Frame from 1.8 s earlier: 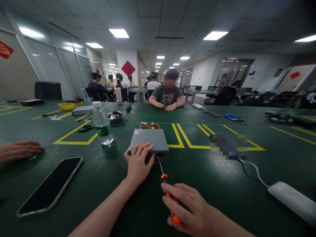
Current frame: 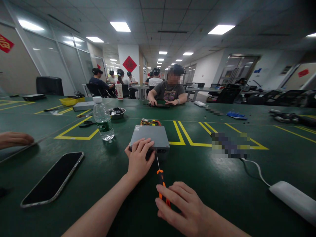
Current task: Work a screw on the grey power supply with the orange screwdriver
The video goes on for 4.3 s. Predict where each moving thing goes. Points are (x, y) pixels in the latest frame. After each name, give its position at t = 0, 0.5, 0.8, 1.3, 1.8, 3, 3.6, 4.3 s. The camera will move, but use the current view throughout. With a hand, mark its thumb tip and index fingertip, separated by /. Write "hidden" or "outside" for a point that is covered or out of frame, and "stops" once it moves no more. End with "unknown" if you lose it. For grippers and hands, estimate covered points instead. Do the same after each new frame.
right hand: (165, 209)/(160, 204) (165, 214)/(161, 204) (165, 215)/(157, 201) (165, 213)/(159, 198) (166, 215)/(163, 196) (162, 219)/(157, 199) (162, 221)/(160, 199) (162, 214)/(161, 200)

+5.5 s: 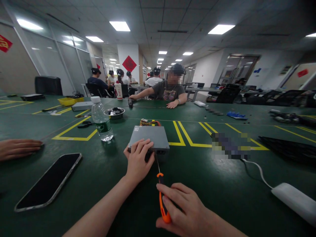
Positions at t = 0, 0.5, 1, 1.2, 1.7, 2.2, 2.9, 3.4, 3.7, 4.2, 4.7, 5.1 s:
orange and black screwdriver: (161, 182) (160, 182) (160, 182) (158, 183) (161, 183) (160, 183) (176, 183) (175, 181) stops
left hand: (151, 153)/(153, 145) (152, 153)/(153, 145) (152, 153)/(154, 145) (152, 153)/(153, 145) (152, 153)/(153, 145) (152, 153)/(153, 145) (152, 153)/(153, 145) (150, 154)/(154, 145) (147, 152)/(152, 147) (145, 153)/(150, 156) (150, 154)/(154, 146) (151, 154)/(153, 148)
right hand: (160, 226)/(160, 206) (164, 218)/(160, 202) (161, 220)/(159, 203) (160, 221)/(157, 205) (161, 226)/(161, 205) (162, 226)/(159, 202) (180, 219)/(179, 205) (179, 214)/(178, 200) (179, 214)/(177, 200) (177, 212)/(174, 201) (175, 222)/(173, 205) (177, 219)/(175, 206)

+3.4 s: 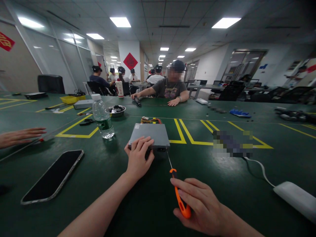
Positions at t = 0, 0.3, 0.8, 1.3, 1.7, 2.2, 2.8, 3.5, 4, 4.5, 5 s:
orange and black screwdriver: (175, 177) (175, 177) (173, 177) (172, 178) (173, 178) (170, 180) (169, 181) (169, 180) (169, 179) (171, 179) (163, 179)
left hand: (150, 151)/(154, 142) (148, 149)/(153, 144) (145, 149)/(150, 153) (150, 151)/(154, 143) stops
right hand: (179, 209)/(177, 196) (178, 209)/(176, 196) (176, 207)/(173, 197) (174, 217)/(172, 201) (176, 214)/(174, 202) (171, 215)/(170, 203) (167, 220)/(163, 202) (169, 217)/(167, 203) (171, 208)/(171, 207) (172, 205)/(170, 201) (167, 208)/(160, 199)

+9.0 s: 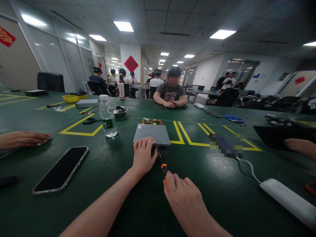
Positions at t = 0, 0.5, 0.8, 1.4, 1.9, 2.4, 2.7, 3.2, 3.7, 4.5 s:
orange and black screwdriver: (165, 170) (168, 170) (166, 171) (175, 172) (181, 171) (181, 170) (180, 170) (176, 171) (174, 172) (170, 174)
right hand: (170, 180)/(166, 176) (168, 176)/(171, 178) (167, 178)/(164, 172) (179, 189)/(172, 185) (186, 184)/(180, 181) (185, 182)/(179, 179) (183, 183)/(177, 181) (179, 199)/(174, 184) (175, 203)/(174, 187) (172, 206)/(166, 191)

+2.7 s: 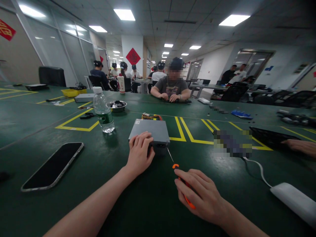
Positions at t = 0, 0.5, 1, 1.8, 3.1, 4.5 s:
orange and black screwdriver: (178, 172) (174, 173) (171, 174) (167, 176) (169, 175) (171, 175)
right hand: (181, 186)/(174, 184) (175, 207)/(170, 188) (171, 211)/(170, 191) (167, 213)/(161, 195) (170, 209)/(164, 194) (173, 203)/(165, 198)

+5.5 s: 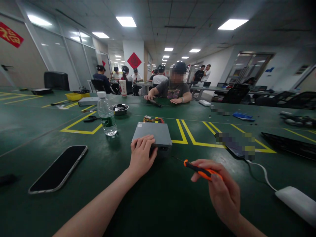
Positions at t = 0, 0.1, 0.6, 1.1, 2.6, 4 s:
orange and black screwdriver: (192, 167) (187, 172) (182, 173) (181, 173) (172, 178) (172, 177)
right hand: (214, 174)/(201, 169) (205, 186)/(193, 177) (194, 200)/(182, 187) (191, 203)/(180, 187) (171, 213)/(166, 193) (174, 215)/(170, 195)

